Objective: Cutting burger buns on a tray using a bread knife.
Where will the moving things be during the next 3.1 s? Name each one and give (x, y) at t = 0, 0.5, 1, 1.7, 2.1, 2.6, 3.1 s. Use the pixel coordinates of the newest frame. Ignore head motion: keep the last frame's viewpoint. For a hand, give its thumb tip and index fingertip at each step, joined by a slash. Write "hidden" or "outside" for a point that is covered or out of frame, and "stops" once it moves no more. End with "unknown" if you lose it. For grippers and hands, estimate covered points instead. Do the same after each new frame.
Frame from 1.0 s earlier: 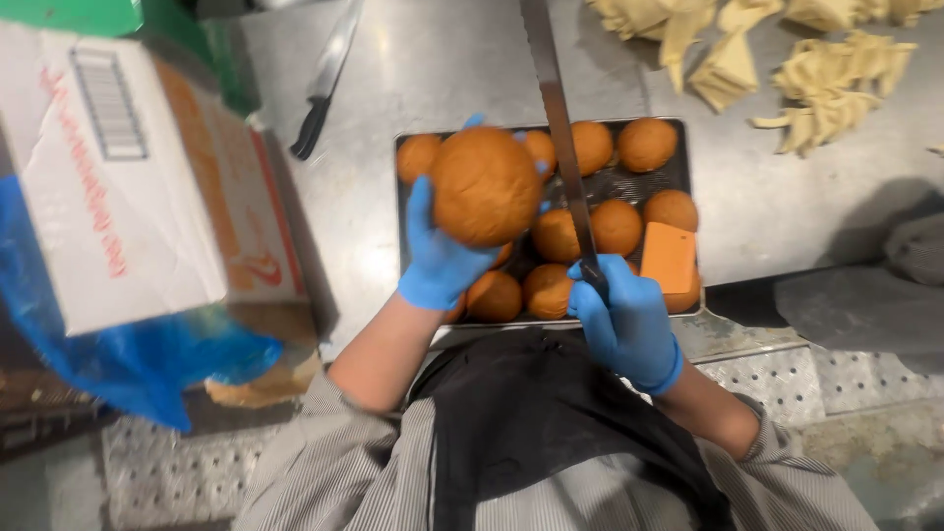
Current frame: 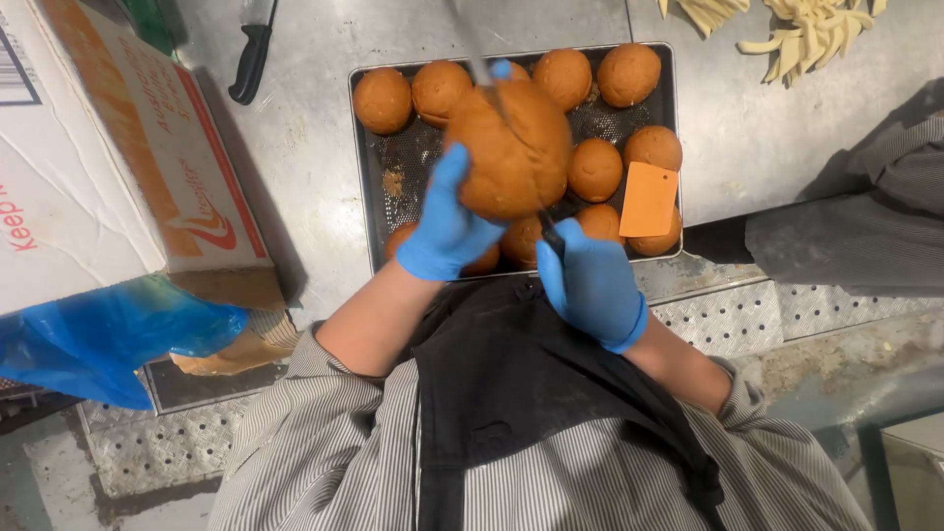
long serrated bread knife: (501, 118) (487, 116) (516, 123) (506, 134) (487, 122) (513, 140) (498, 142)
golden burger bun: (507, 149) (507, 164) (499, 150) (510, 161) (515, 167) (467, 134) (481, 122)
left hand: (452, 149)/(506, 119) (432, 160)/(502, 113) (423, 139)/(491, 96) (447, 146)/(508, 118) (445, 158)/(511, 117) (381, 129)/(457, 86) (416, 122)/(496, 96)
right hand: (536, 252)/(550, 250) (541, 265)/(549, 266) (564, 268)/(578, 267) (538, 256)/(553, 257) (537, 257)/(555, 260) (559, 268)/(559, 260) (551, 270)/(561, 267)

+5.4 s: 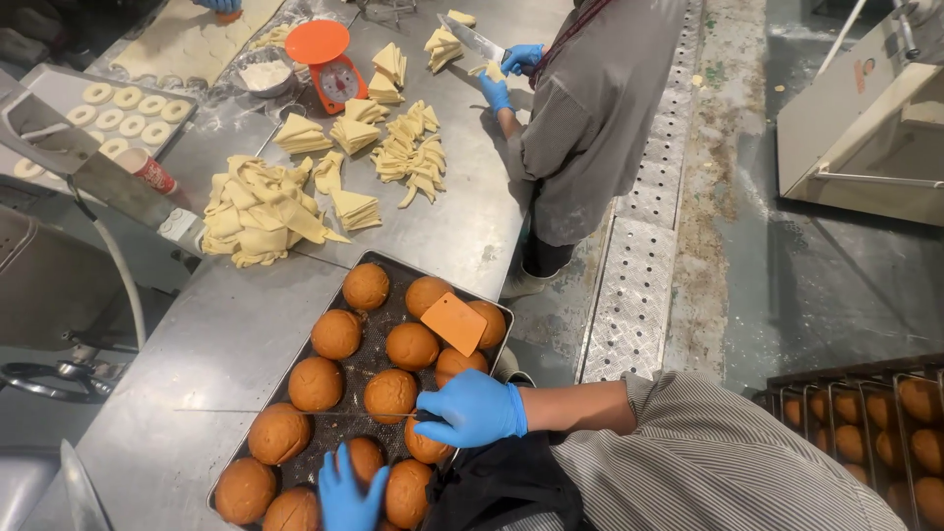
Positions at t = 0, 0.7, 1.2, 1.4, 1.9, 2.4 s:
long serrated bread knife: (317, 412) (363, 288) (319, 322) (299, 399) (308, 404) (294, 438)
golden burger bun: (361, 460) (388, 388) (331, 442) (312, 427) (343, 421) (350, 438)
left hand: (383, 490)/(337, 471) (433, 399)/(362, 368) (261, 482)/(322, 401) (263, 482)/(307, 408) (319, 480)/(342, 402) (308, 494)/(347, 419)
right hand: (424, 434)/(436, 418) (404, 383)/(421, 369) (405, 392)/(395, 377) (419, 439)/(408, 421) (415, 446)/(420, 437) (426, 469)/(432, 455)

